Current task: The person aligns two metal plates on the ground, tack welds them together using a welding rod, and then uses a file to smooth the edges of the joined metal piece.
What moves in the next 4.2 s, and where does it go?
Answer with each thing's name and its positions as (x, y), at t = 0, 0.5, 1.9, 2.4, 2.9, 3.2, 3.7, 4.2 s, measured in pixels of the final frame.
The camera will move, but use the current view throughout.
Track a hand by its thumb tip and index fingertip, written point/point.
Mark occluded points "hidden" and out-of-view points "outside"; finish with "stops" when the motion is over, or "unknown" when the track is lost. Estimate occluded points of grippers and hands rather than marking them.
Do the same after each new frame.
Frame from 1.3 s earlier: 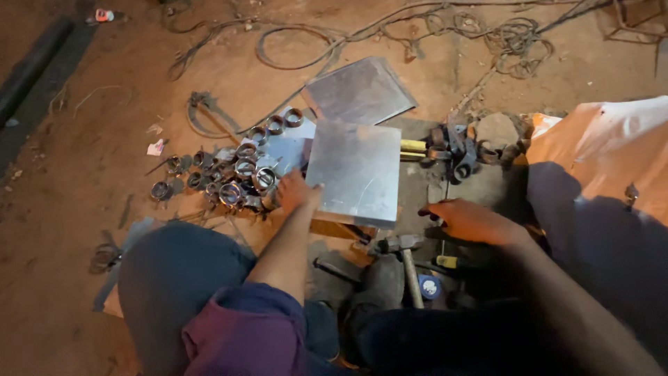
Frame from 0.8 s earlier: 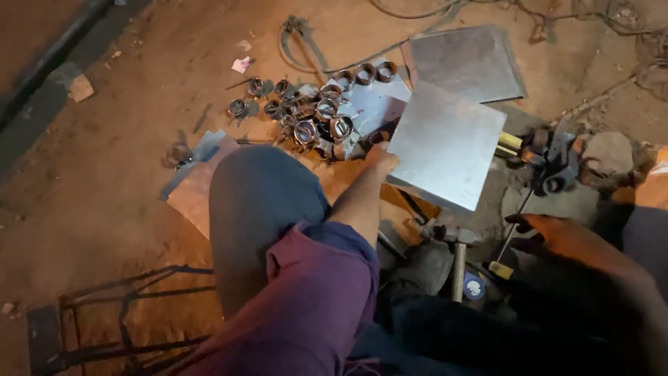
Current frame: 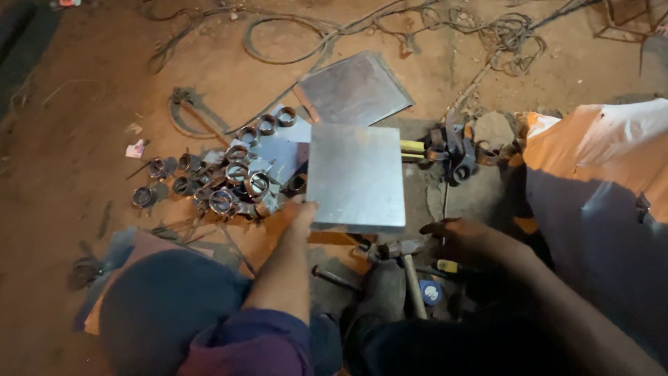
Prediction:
shiny rectangular metal plate with folded edge: (356, 175) (351, 176) (360, 168) (365, 161) (363, 162) (359, 158) (362, 162) (373, 168)
left hand: (318, 200)/(313, 199) (322, 194)/(314, 192) (322, 192)/(319, 189) (321, 188)/(314, 179) (321, 189)/(316, 184) (323, 192)/(320, 187) (326, 194)/(320, 188) (364, 133)/(364, 109)
right hand: (435, 254)/(423, 232) (436, 250)/(422, 229) (435, 245)/(426, 220) (439, 243)/(429, 220) (440, 243)/(430, 220) (439, 244)/(430, 224) (441, 247)/(437, 227) (428, 238)/(421, 220)

